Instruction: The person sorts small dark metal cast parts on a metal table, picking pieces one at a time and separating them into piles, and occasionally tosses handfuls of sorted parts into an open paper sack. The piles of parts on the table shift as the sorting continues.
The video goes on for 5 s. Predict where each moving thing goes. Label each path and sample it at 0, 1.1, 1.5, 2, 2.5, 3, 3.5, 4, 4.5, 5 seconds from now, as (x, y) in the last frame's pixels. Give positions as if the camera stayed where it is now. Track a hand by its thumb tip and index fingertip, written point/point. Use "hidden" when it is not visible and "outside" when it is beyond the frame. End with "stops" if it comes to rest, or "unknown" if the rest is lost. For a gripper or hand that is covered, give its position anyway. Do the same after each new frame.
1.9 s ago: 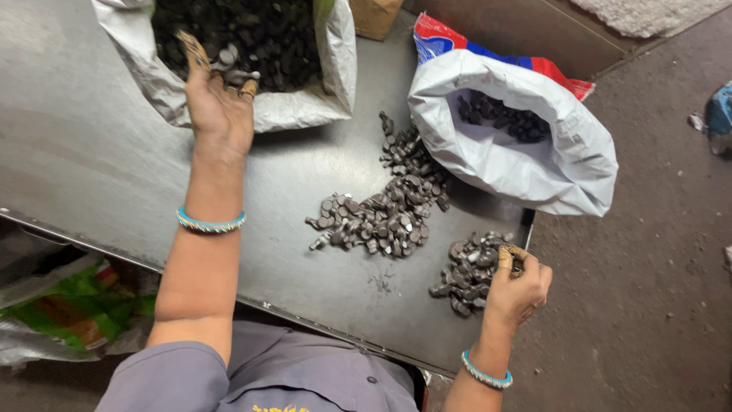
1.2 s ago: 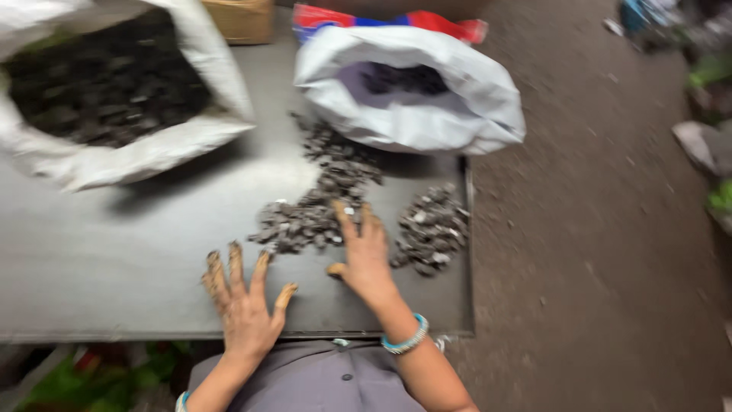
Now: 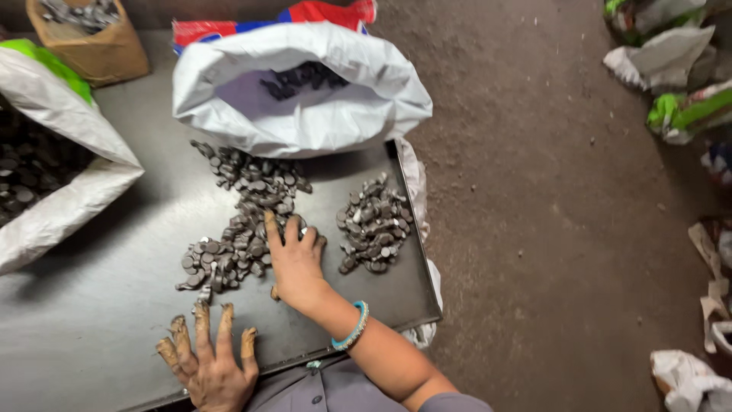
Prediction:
white sack with red and blue print: (300, 85) (300, 85) (300, 85) (299, 49) (298, 75) (283, 80) stops
large pile of metal parts: (246, 223) (246, 223) (246, 223) (252, 206) (250, 223) (198, 240) (215, 227) stops
small metal cast part: hidden hidden hidden hidden hidden hidden hidden (289, 250) (297, 278) (299, 288)
left hand: (247, 333)/(228, 311) (247, 328)/(236, 315) (252, 323)/(234, 301) (244, 167)/(208, 96) (265, 154)/(236, 118) (221, 191)/(207, 172) (177, 301)/(119, 287) (210, 286)/(179, 268) (285, 292)/(279, 272) (274, 286)/(283, 285)
right hand: (280, 290)/(272, 216) (283, 290)/(275, 212) (281, 284)/(275, 213) (295, 128)/(292, 98) (254, 167)/(270, 149) (215, 191)/(220, 166) (317, 269)/(313, 243) (290, 255)/(288, 244) (317, 273)/(323, 261) (316, 271)/(315, 268)

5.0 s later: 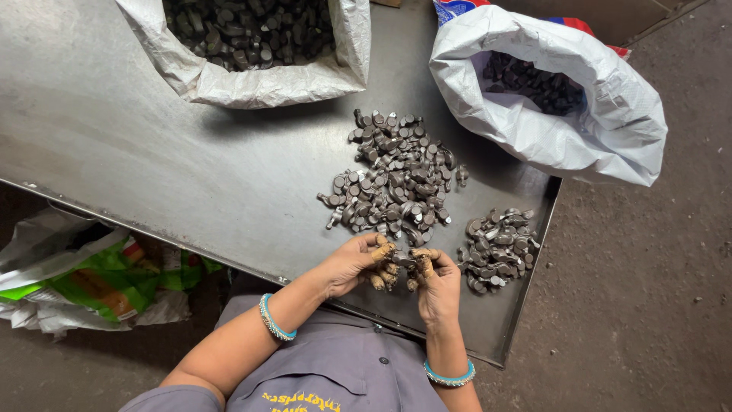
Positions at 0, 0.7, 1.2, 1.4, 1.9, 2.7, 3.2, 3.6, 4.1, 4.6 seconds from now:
handful of dark metal parts: hidden (378, 269) (363, 257) (363, 258) (365, 264) (356, 267) (376, 263) (374, 269) stops
small metal cast part: hidden hidden (411, 250) (412, 248) (432, 257) hidden hidden hidden hidden hidden
small metal cast part: hidden hidden hidden hidden hidden (431, 243) (404, 252) (407, 258) (466, 263) hidden
left hand: (389, 247)/(393, 250) (385, 240)/(393, 254) (373, 229)/(378, 243) (375, 232)/(379, 247) (375, 241)/(380, 253) (365, 237)/(372, 259) (398, 266)/(390, 250) (394, 260)/(388, 262) (382, 252)/(387, 263) (379, 251)/(384, 260)
right hand: (423, 256)/(421, 253) (412, 264)/(411, 258) (408, 258)/(417, 245) (410, 257)/(418, 247) (440, 264)/(445, 243) (414, 248)/(437, 233) (421, 257)/(420, 242) (422, 258)/(417, 246) (450, 254)/(457, 249) (431, 234)/(449, 216)

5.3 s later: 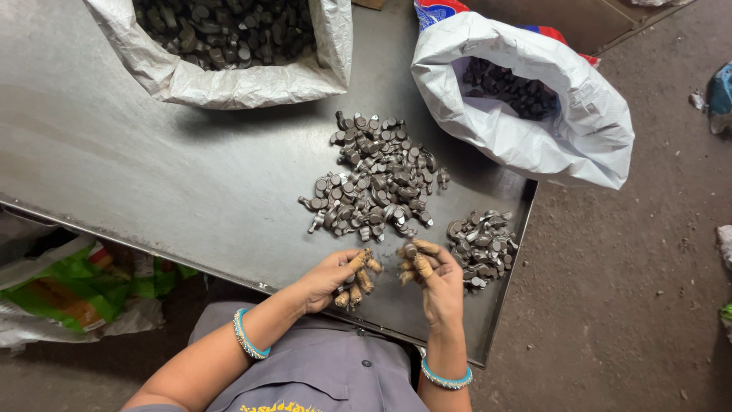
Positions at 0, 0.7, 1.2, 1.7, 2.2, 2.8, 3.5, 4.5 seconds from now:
handful of dark metal parts: (353, 283) (355, 280) (366, 281) (355, 279) (347, 271) stops
small metal cast part: (409, 251) (399, 250) (392, 261) (410, 252) (473, 232) hidden hidden hidden
small metal cast part: hidden hidden hidden hidden hidden hidden (398, 226) (396, 258)
left hand: (364, 254)/(375, 268) (371, 265)/(374, 265) (381, 256)/(390, 266) (369, 255)/(373, 270) (360, 248)/(363, 258) (361, 251)/(364, 262) (354, 232)/(373, 251) (355, 241)/(374, 251)
right hand: (416, 258)/(414, 245) (411, 253)/(411, 241) (414, 258)/(404, 258) (421, 252)/(422, 248) (466, 230)/(473, 223) (429, 244)/(439, 230) (394, 239)/(398, 219) (404, 257)/(404, 244)

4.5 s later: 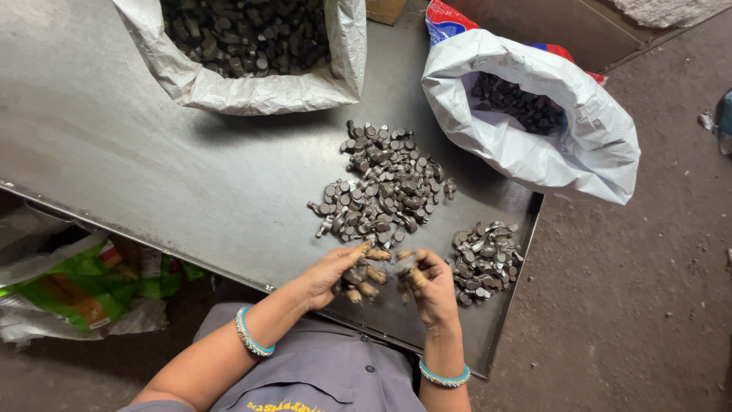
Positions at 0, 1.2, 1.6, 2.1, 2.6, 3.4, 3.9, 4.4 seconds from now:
handful of dark metal parts: (357, 277) (351, 274) (356, 277) (363, 280) (264, 39) hidden hidden hidden
small metal cast part: hidden (409, 255) (412, 262) (392, 261) hidden hidden hidden hidden
small metal cast part: hidden hidden hidden hidden (376, 232) (398, 264) (515, 269) hidden
left hand: (361, 248)/(380, 259) (351, 247)/(370, 255) (357, 251)/(374, 258) (364, 253)/(382, 258) (245, 40)/(266, 32) (387, 273)/(377, 254) (345, 251)/(341, 212) (332, 248)/(331, 214)
right hand: (410, 266)/(409, 253) (420, 254)/(426, 243) (424, 257)/(431, 247) (394, 250)/(397, 243) (387, 234)/(382, 222) (408, 270)/(420, 253) (502, 262)/(515, 256) (374, 253)/(379, 230)

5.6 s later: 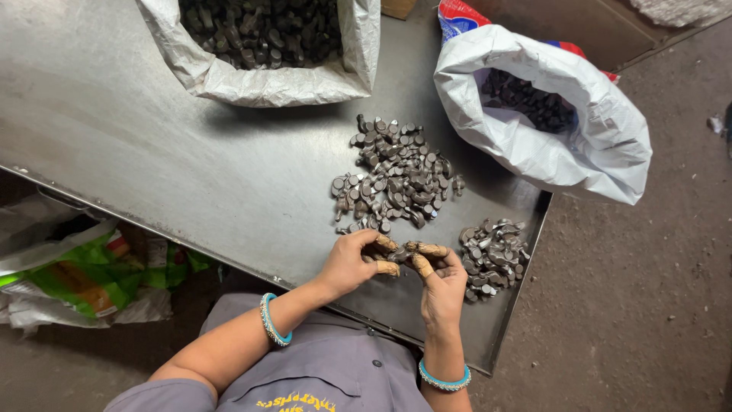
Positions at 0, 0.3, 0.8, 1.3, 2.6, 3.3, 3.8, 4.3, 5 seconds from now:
handful of dark metal parts: hidden hidden (357, 253) (354, 246) (345, 238) (352, 241) (357, 242) (360, 248) (345, 249)
small metal cast part: hidden hidden hidden (404, 255) (397, 256) (411, 262) (435, 263) (436, 264) hidden
left hand: (394, 266)/(389, 244) (388, 260)/(389, 250) (365, 229)/(369, 242) (363, 235)/(364, 241) (360, 243)/(352, 226) (366, 248)/(361, 229) (370, 249)/(365, 231) (380, 254)/(374, 240) (355, 231)/(359, 233)
right hand: (419, 258)/(424, 248) (418, 257)/(420, 248) (395, 251)/(404, 231) (406, 265)/(419, 241) (408, 264)/(407, 238) (413, 268)/(430, 255) (440, 265)/(433, 256) (441, 266)/(433, 260) (375, 265)/(390, 252)

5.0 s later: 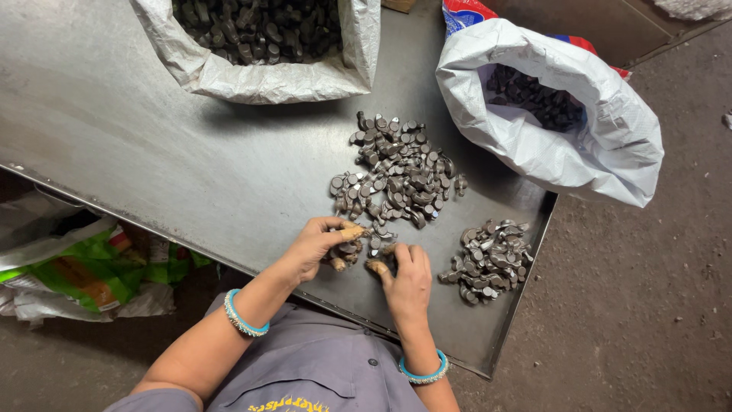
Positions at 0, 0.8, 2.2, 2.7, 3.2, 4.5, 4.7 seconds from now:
handful of dark metal parts: (344, 248) (352, 255) (328, 258) (333, 261) (376, 257) hidden hidden
small metal cast part: (383, 259) (424, 262) (422, 247) (409, 241) (407, 251) hidden hidden
left hand: (355, 230)/(359, 232) (369, 264)/(365, 245) (332, 229)/(349, 237) (338, 233)/(358, 235) (381, 224)/(396, 239) (381, 254)/(380, 234) (378, 254)/(379, 237)
right hand: (375, 265)/(391, 252) (431, 264)/(432, 245) (428, 254)/(429, 236) (414, 250)/(409, 237) (418, 250)/(416, 240) (411, 247)/(416, 236) (408, 252)/(413, 239)

